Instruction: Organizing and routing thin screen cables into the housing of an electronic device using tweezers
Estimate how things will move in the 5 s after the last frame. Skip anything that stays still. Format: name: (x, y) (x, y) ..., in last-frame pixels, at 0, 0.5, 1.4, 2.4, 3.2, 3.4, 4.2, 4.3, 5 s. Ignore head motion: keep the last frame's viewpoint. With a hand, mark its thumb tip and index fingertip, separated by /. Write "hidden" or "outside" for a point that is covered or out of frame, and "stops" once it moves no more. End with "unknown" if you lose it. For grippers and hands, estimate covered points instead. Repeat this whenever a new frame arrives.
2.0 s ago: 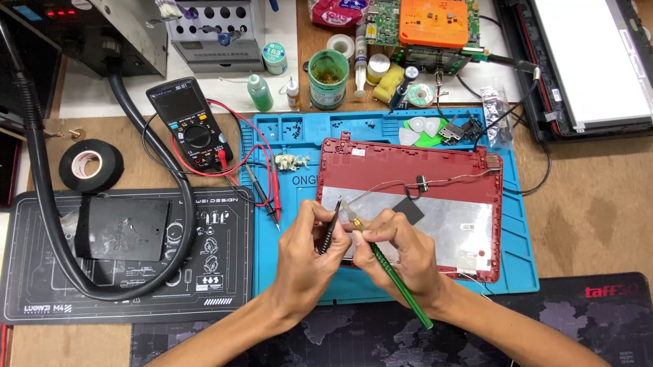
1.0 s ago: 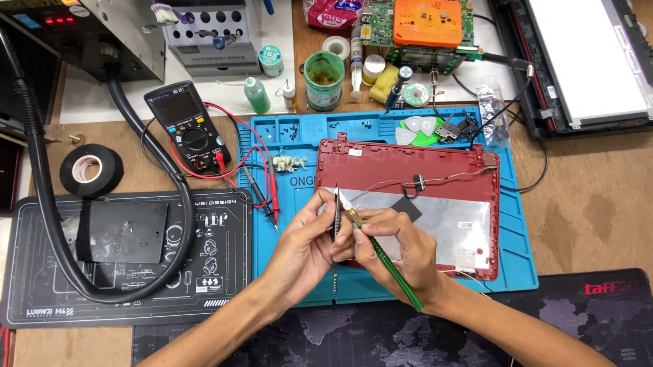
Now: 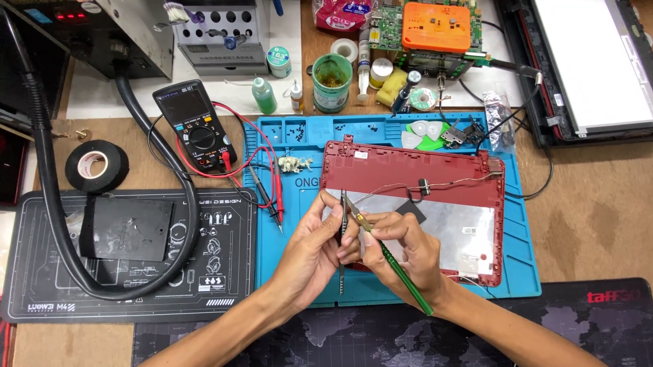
green-handled craft knife: (390, 259) (390, 258) (390, 261) (393, 258) (391, 256) (390, 253) (383, 271) (382, 272) (387, 261)
left hand: (343, 207)/(336, 219) (344, 210)/(338, 222) (344, 209)/(336, 222) (347, 212)/(341, 222) (345, 212)/(339, 222) (344, 208)/(338, 218) (349, 225)/(332, 232) (349, 226)/(333, 232) (352, 227)/(349, 235)
right hand: (368, 241)/(377, 235) (366, 239)/(375, 235) (367, 242)/(377, 238) (371, 239)/(379, 235) (371, 237)/(377, 232) (367, 236)/(374, 230) (360, 255)/(374, 250) (359, 256)/(371, 252) (367, 243)/(377, 238)

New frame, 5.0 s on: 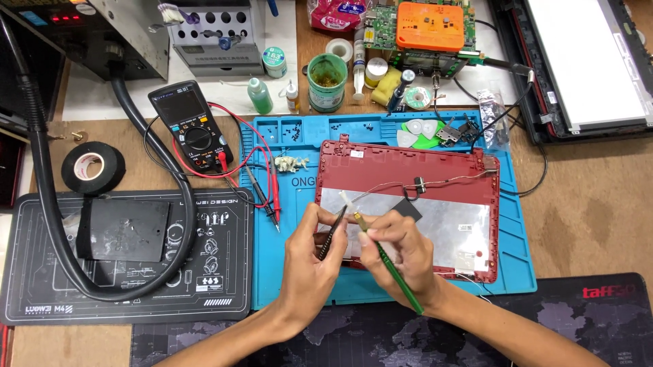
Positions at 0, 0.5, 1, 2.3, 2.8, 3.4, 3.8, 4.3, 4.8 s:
black metal tweezers: (330, 236) (335, 230) (343, 234) (351, 235) (355, 234) (354, 237) (353, 238) (356, 237) (359, 242)
green-handled craft knife: (384, 258) (395, 254) (398, 255) (396, 250) (392, 249) (393, 259) (390, 252) (393, 262) (413, 255)
left hand: (348, 225)/(345, 233) (335, 206)/(332, 195) (343, 214)/(345, 214) (346, 216)/(348, 215) (351, 218)/(347, 220) (350, 219)/(343, 225) (353, 222)/(344, 227) (352, 218)/(350, 220) (350, 221)/(351, 219)
right hand: (363, 241)/(373, 235) (374, 237)/(385, 232) (374, 237)/(385, 231) (373, 234)/(385, 230) (373, 236)/(382, 230) (365, 242)/(383, 241) (368, 237)/(380, 232) (368, 246)/(380, 242) (390, 236)/(402, 230)

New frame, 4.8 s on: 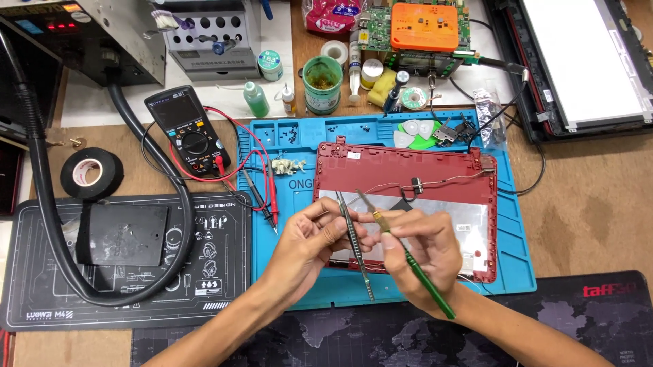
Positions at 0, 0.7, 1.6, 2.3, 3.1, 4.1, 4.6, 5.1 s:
black metal tweezers: (355, 245) (355, 246) (356, 248) (356, 245) (353, 243) (300, 199) (328, 238) (372, 252)
green-handled craft knife: (408, 257) (403, 259) (404, 258) (405, 257) (410, 240) (416, 230) (433, 215) (433, 265)
left hand: (345, 223)/(347, 221) (348, 224)/(341, 224) (350, 227)/(344, 227) (350, 225)/(343, 229) (347, 217)/(342, 221) (326, 194)/(321, 206) (322, 210)/(355, 211) (370, 232)/(380, 228)
right hand: (386, 238)/(397, 232) (372, 238)/(386, 239) (372, 239)/(387, 238) (372, 241)/(387, 238) (385, 222)/(396, 221) (384, 224)/(390, 218) (402, 197)/(403, 190) (411, 248)/(419, 247)

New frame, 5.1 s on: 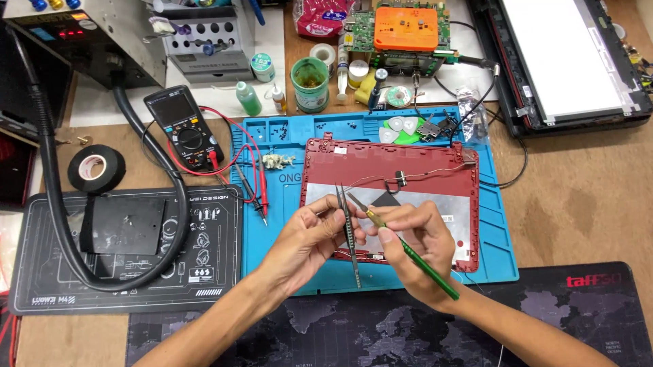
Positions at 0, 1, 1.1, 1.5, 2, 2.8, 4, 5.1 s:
green-handled craft knife: (405, 247) (399, 253) (401, 257) (398, 255) (395, 248) (394, 255) (386, 265) (388, 262)
left hand: (346, 216)/(357, 213) (354, 222)/(345, 225) (352, 224)/(339, 225) (351, 224)/(338, 227) (352, 224)/(340, 225) (346, 218)/(350, 219) stops
right hand: (385, 232)/(392, 230) (377, 237)/(391, 235) (376, 243)/(390, 239) (373, 242)/(386, 235) (371, 235)/(379, 226) (372, 242)/(387, 240) (363, 251)/(377, 252) (363, 247)/(376, 244)

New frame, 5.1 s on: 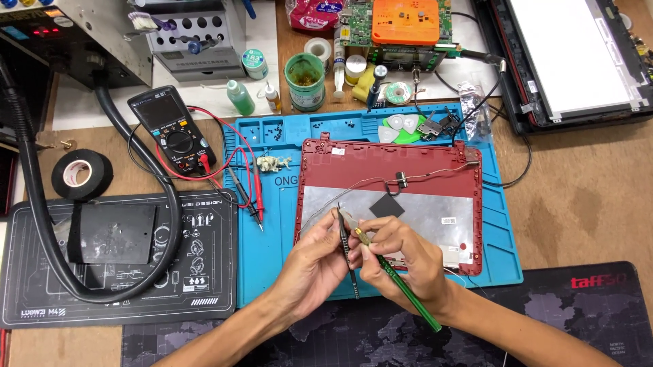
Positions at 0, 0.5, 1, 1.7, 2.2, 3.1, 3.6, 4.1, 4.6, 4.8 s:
green-handled craft knife: (391, 272) (393, 272) (408, 245) (388, 264) (396, 261) (397, 266) (398, 264) (400, 265) (401, 259) (401, 256)
left hand: (343, 226)/(353, 225) (346, 229)/(344, 229) (344, 220)/(344, 223) (337, 223)/(332, 227) (345, 227)/(352, 217) (340, 228)/(352, 231) (342, 231)/(351, 235) (343, 231)/(353, 230) (341, 231)/(355, 226) (345, 233)/(351, 239)
right hand: (363, 256)/(377, 254) (365, 255)/(382, 257) (386, 228)/(398, 227) (367, 248)/(376, 245) (372, 245)/(384, 243) (374, 252)/(384, 250) (375, 251)/(386, 248) (375, 255)/(381, 248) (377, 246)/(386, 248) (375, 245)/(384, 244)

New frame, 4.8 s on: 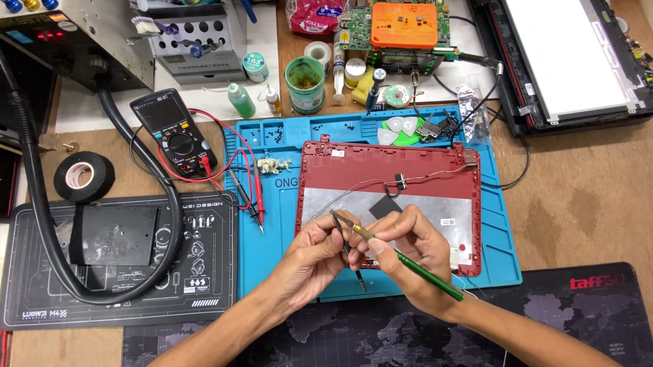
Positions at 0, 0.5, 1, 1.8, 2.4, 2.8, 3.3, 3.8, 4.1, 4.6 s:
black metal tweezers: (347, 250) (348, 246) (345, 251) (292, 193) (283, 177) (300, 189) (346, 222) (363, 210) (356, 211) (348, 212)
green-handled craft knife: (399, 256) (393, 266) (393, 269) (366, 185) (306, 142) (275, 150) (235, 162) stops
left hand: (344, 233)/(350, 239) (345, 228)/(331, 226) (346, 230)/(330, 230) (288, 160)/(293, 165) (295, 122)/(292, 128) (277, 138)/(270, 141) (298, 181)/(296, 188) (286, 240)/(285, 208) (289, 241)/(292, 203) (293, 245)/(300, 204)
right hand: (373, 245)/(382, 244) (368, 252)/(384, 249) (364, 251)/(380, 252) (343, 194)/(345, 189) (309, 167)/(305, 143) (325, 195)/(313, 146) (323, 222)/(315, 207) (355, 212)/(356, 205) (344, 212)/(349, 206) (334, 215)/(340, 209)

